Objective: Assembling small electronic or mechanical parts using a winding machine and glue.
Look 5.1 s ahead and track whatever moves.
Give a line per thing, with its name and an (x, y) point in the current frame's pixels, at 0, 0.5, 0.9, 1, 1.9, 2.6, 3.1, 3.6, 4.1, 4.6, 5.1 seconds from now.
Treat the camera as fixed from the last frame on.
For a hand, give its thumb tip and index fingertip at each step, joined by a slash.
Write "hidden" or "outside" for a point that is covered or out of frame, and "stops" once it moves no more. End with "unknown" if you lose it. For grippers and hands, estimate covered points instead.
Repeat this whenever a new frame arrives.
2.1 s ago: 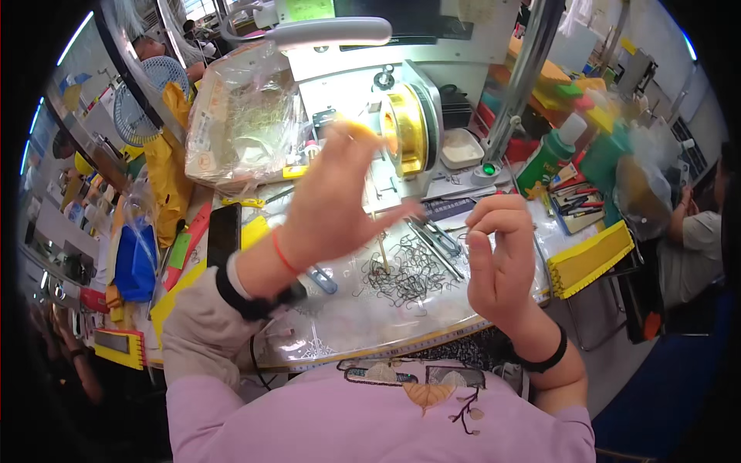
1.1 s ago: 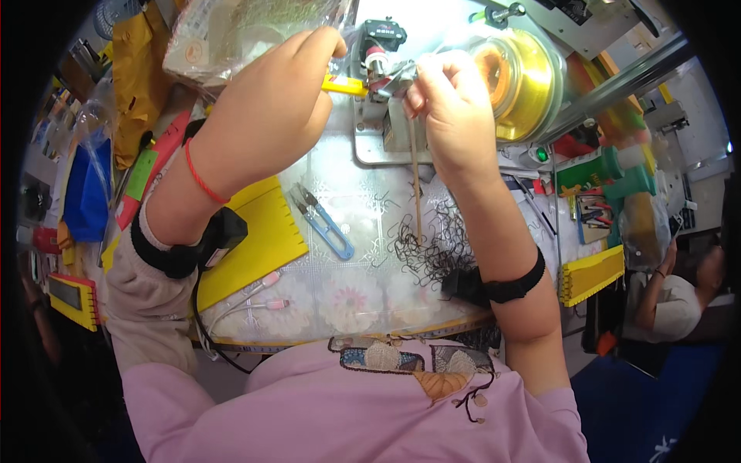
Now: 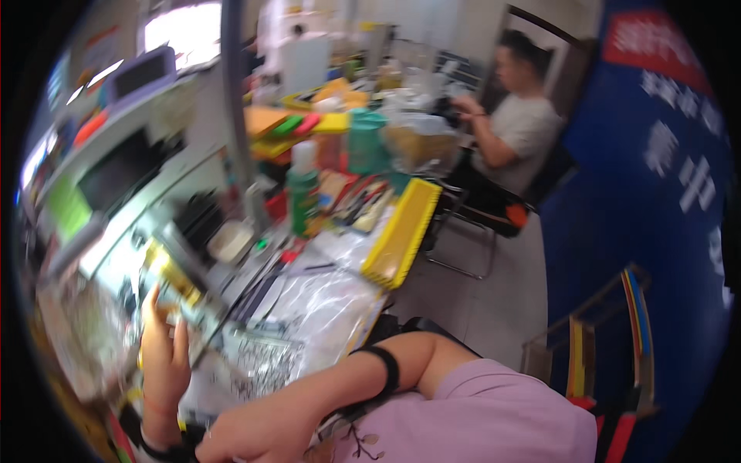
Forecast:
thin wooden stick: (220, 356) (220, 356) (220, 356) (220, 356) (220, 356) (220, 356) (220, 356) (220, 356) (231, 358) (240, 359) (215, 335)
left hand: (175, 325)/(157, 284) (138, 347)/(137, 340) (137, 322)/(135, 324) (136, 324)/(134, 327) (153, 339)/(136, 303) (162, 363)/(138, 344) (143, 357)/(134, 337) (147, 224)/(159, 218) (158, 298)/(168, 306) (121, 280)/(129, 281) (120, 269)/(127, 268)
right hand: outside outside (254, 453)/(247, 446) (252, 453)/(244, 447) (157, 294)/(161, 299) (156, 298)/(163, 298) (163, 301)/(156, 281) (172, 305)/(173, 311) (173, 298)/(178, 308) (240, 351)/(230, 352) (222, 338)/(224, 335)

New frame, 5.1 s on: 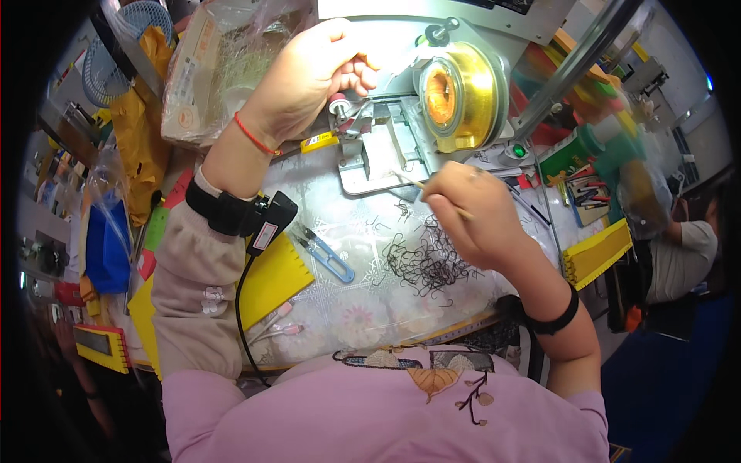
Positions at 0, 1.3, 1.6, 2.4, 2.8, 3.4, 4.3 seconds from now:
thin wooden stick: (431, 193) (410, 219) stops
blue-gray thread snips: hidden (470, 215) (464, 214) (463, 216) (467, 203) (481, 184) hidden
left hand: (361, 42)/(370, 48) (362, 85)/(367, 95) (361, 135)/(367, 136) (359, 108)/(360, 97) (353, 98)/(355, 94) (324, 99)/(325, 101) (326, 95)/(330, 80)
right hand: (431, 201)/(433, 199) (478, 242)/(479, 225) (479, 232)/(478, 222) (475, 236)/(474, 226) (462, 211)/(466, 199) (483, 199)/(491, 187) (499, 169)/(490, 170)

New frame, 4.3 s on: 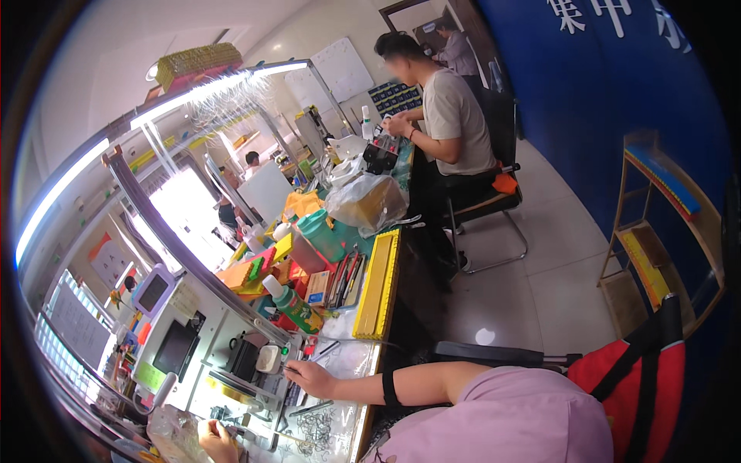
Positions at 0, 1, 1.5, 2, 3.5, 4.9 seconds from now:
blue-gray thread snips: hidden hidden hidden (317, 362) (260, 425) hidden
left hand: (223, 429)/(216, 423) (226, 431)/(218, 424) (219, 427)/(220, 428) (229, 422)/(226, 422) (210, 424)/(212, 419) (185, 462)/(173, 455)
right hand: (285, 372)/(290, 374) (285, 373)/(289, 374) (292, 373)/(295, 379) (308, 358)/(313, 368) (247, 422)/(259, 437) (237, 429)/(240, 426)

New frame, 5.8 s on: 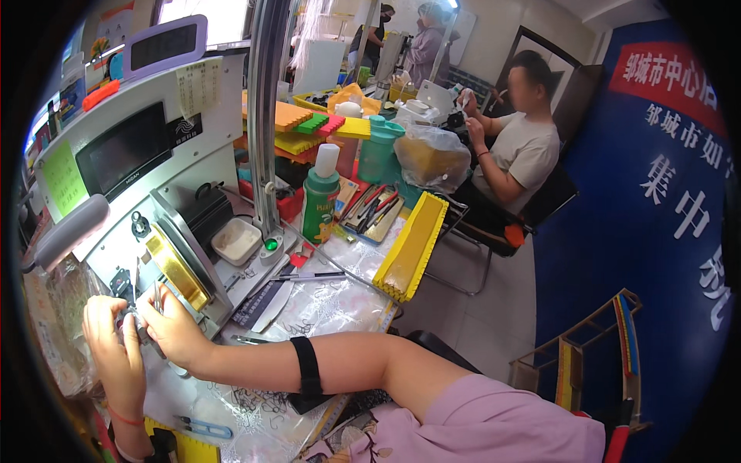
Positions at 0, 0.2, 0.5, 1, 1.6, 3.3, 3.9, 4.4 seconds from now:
blue-gray thread snips: (159, 299) (161, 300) (174, 311) (173, 324) (268, 359) stops
small white glue bottle: hidden hidden hidden hidden hidden (310, 193) (327, 261) hidden
fishing hook with clear line: (132, 308) (134, 310) (149, 319) (155, 321) (152, 330) (172, 340) (188, 342) (198, 342)
left hand: (123, 319)/(116, 310) (133, 329)/(128, 324) (145, 335)/(140, 332) (154, 335)/(146, 335) (153, 339)/(150, 336) (170, 353)/(169, 348) (189, 354)/(185, 355) (193, 355)/(190, 354)
right hand: (139, 298)/(145, 310) (140, 303)/(148, 314) (152, 317)/(160, 322) (165, 328)/(161, 331) (271, 303)/(262, 271) (328, 144)/(310, 155) (318, 264)/(321, 242) (293, 326)/(292, 313)

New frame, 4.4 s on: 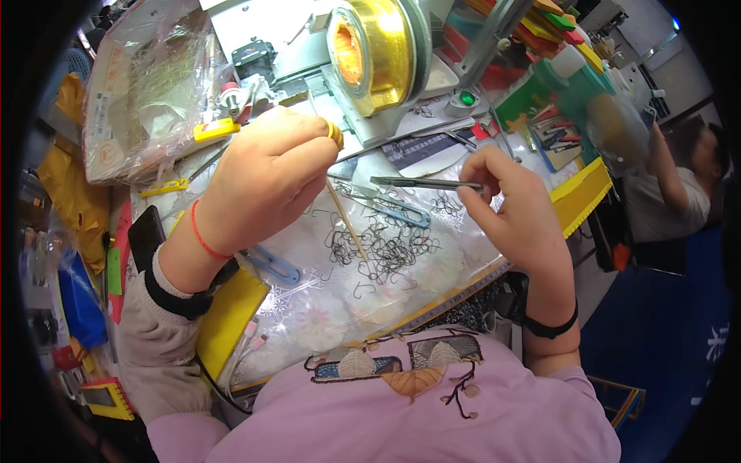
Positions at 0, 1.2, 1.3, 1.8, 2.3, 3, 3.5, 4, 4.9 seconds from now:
long metal tweezers: (426, 183) (423, 220) (407, 234) stops
fishing hook with clear line: (339, 152) (333, 138) (314, 116) (330, 66) (451, 64) hidden hidden (646, 142) (651, 337)
left hand: (318, 165)/(320, 163) (310, 139)/(309, 135) (296, 120)/(295, 116) (330, 63)/(322, 59) (429, 73)/(423, 76) (361, 171)/(368, 164) (383, 179)/(387, 179) (381, 220)/(426, 204) (637, 354)/(650, 338)
right hand: (461, 196)/(470, 183) (419, 205)/(410, 192) (426, 187)/(409, 177) (362, 70)/(350, 48) (471, 77)/(483, 68) unknown

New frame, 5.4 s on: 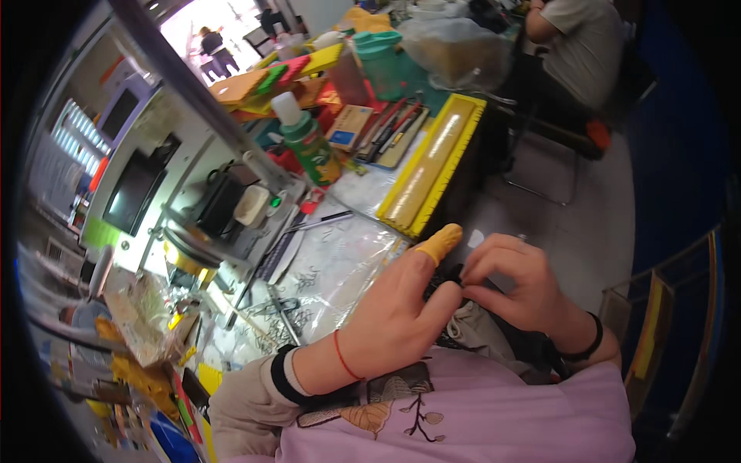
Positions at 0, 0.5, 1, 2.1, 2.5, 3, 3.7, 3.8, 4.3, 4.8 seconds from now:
fishing hook with clear line: (462, 286) (447, 264) (484, 115) (470, 128) (412, 156) (252, 325) hidden hidden hidden hidden
left hand: (444, 299)/(443, 290) (442, 283)/(442, 267) (412, 261)/(417, 215) (417, 259)/(417, 215) (387, 276)/(376, 243) (248, 333)/(237, 330) (269, 342)/(248, 319) (268, 343)/(249, 322) (265, 346)/(251, 326) (258, 346)/(248, 327)
right hand: (466, 289)/(475, 279) (457, 283)/(455, 275) (482, 128)/(484, 128) (474, 141)/(472, 130) (426, 152)/(429, 148) (266, 327)/(260, 320) unknown

